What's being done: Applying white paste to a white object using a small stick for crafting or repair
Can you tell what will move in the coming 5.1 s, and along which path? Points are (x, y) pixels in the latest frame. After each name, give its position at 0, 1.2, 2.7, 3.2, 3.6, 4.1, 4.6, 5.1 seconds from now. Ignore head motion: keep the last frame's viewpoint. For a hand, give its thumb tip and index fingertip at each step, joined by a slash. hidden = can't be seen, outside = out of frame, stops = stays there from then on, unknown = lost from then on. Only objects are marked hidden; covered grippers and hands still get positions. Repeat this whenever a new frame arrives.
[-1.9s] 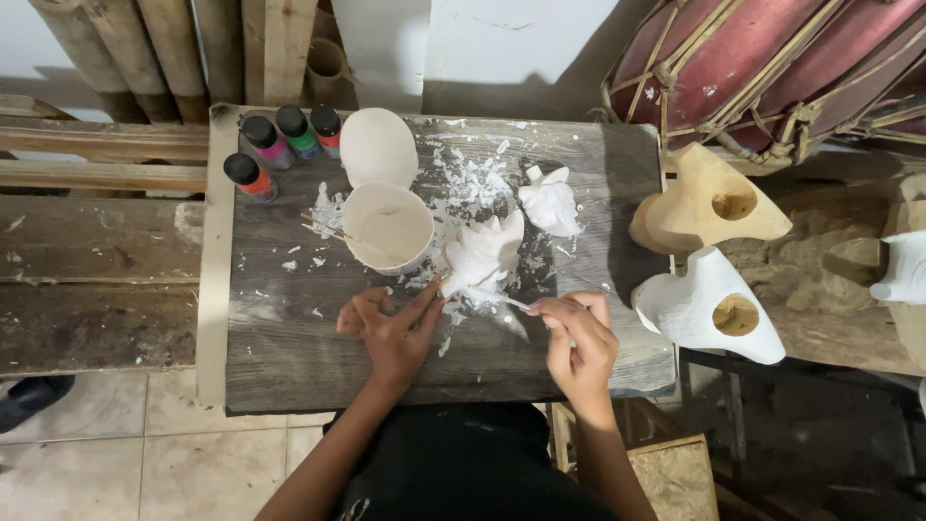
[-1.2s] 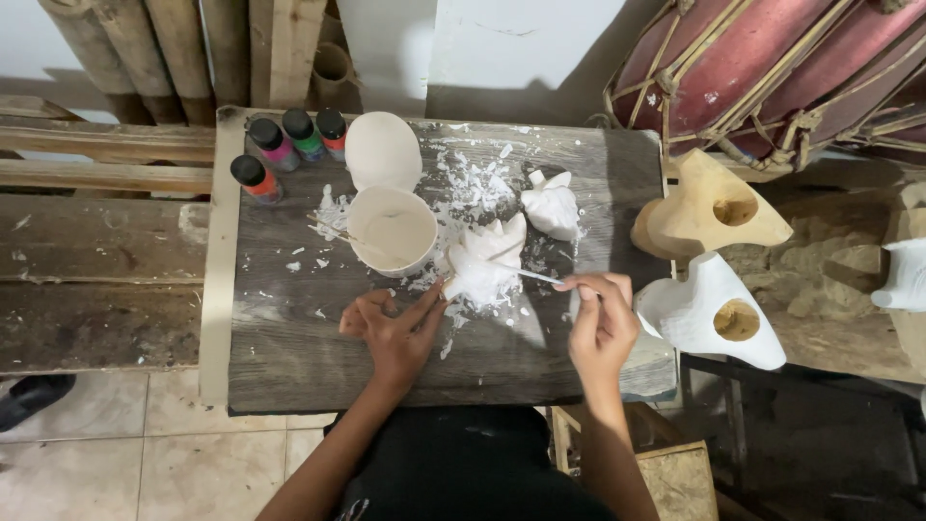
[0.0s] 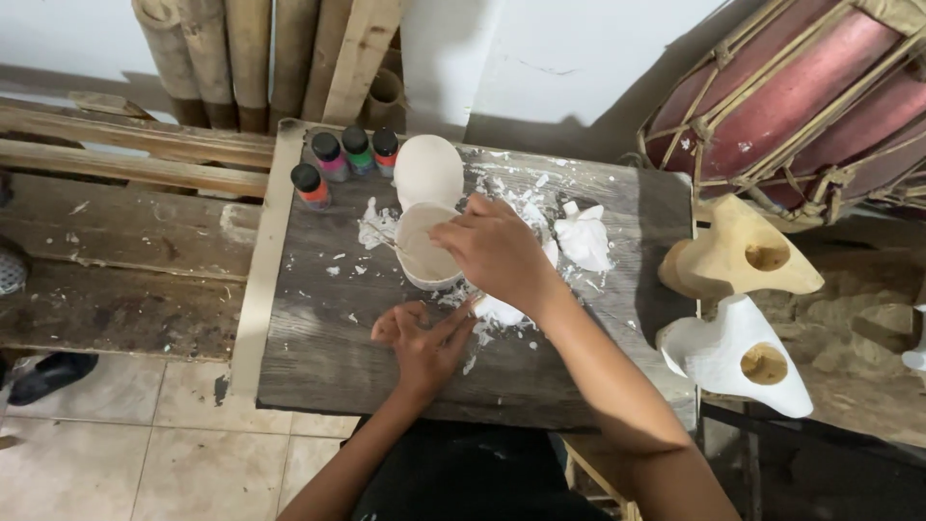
thin white brush stick: hidden (578, 275) (593, 295) (578, 291) (588, 285) (602, 296) (595, 286) (451, 234)
right hand: (439, 238)/(437, 241) (628, 274)/(605, 278) (643, 297)/(623, 300) (631, 294)/(607, 297) (641, 290)/(618, 293) (652, 301)/(629, 304) (649, 288)/(623, 293) (464, 228)/(457, 226)

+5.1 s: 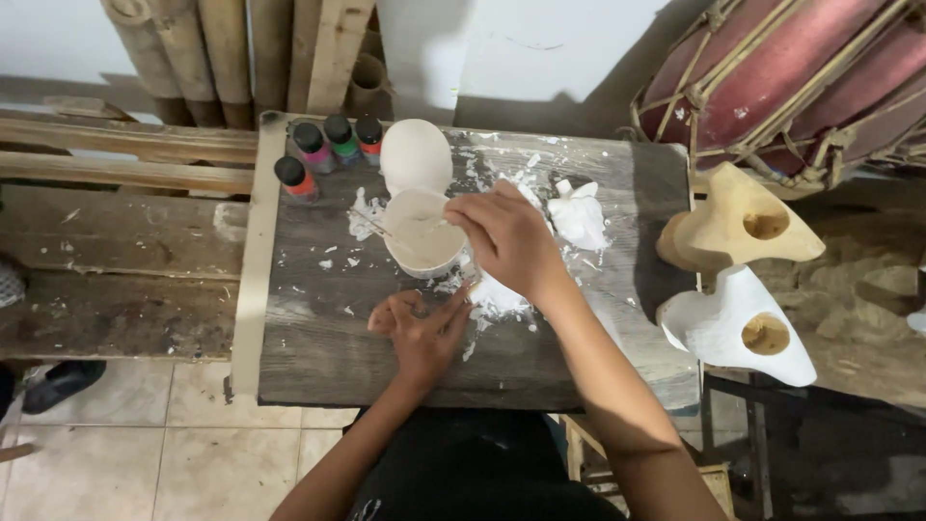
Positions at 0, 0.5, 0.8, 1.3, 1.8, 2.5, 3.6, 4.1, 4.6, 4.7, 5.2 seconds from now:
thin white brush stick: (438, 220) (426, 219) (458, 232) (587, 256) (586, 265) (594, 276) (564, 250) (582, 266) (552, 267) stops
right hand: (451, 212)/(444, 211) (439, 225)/(438, 226) (471, 224)/(462, 229) (648, 254)/(622, 256) (640, 269)/(617, 270) (652, 280)/(628, 281) (608, 251)/(590, 252) (638, 268)/(614, 271) (599, 268)/(577, 273) (596, 267)/(574, 272) (599, 274)/(577, 279)

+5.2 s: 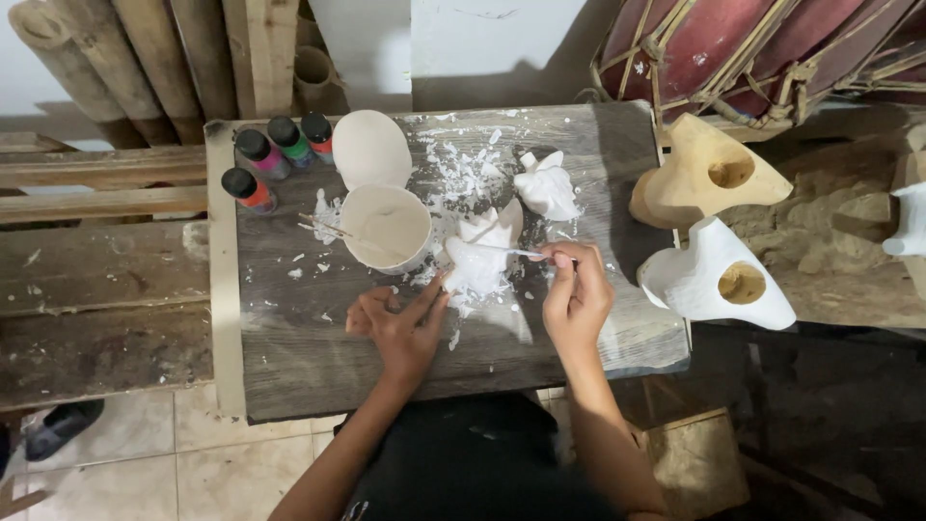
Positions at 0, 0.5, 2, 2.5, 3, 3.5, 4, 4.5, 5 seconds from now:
thin white brush stick: (519, 252) (518, 250) (573, 233) (375, 208) (400, 213) (552, 219) (553, 227) (560, 238) (564, 224)
right hand: (566, 249)/(546, 256) (556, 248)/(537, 251) (633, 223)/(607, 232) (381, 210)/(374, 204) (417, 199)/(409, 202) (620, 209)/(595, 217) (607, 224)/(585, 229) (620, 230)/(596, 237) (616, 221)/(594, 223)

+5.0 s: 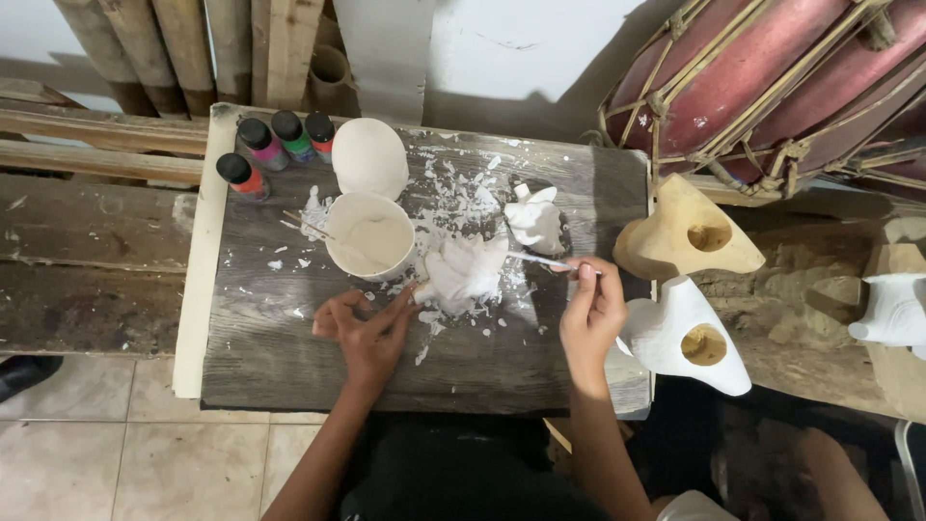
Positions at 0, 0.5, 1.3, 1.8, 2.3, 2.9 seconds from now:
thin white brush stick: (543, 260) (533, 256) (538, 277) (536, 269) (542, 289) (544, 284)
right hand: (592, 266)/(571, 264) (578, 258)/(557, 259) (585, 284)/(563, 285) (576, 272)/(554, 272) (591, 298)/(569, 299) (595, 293)/(573, 295)

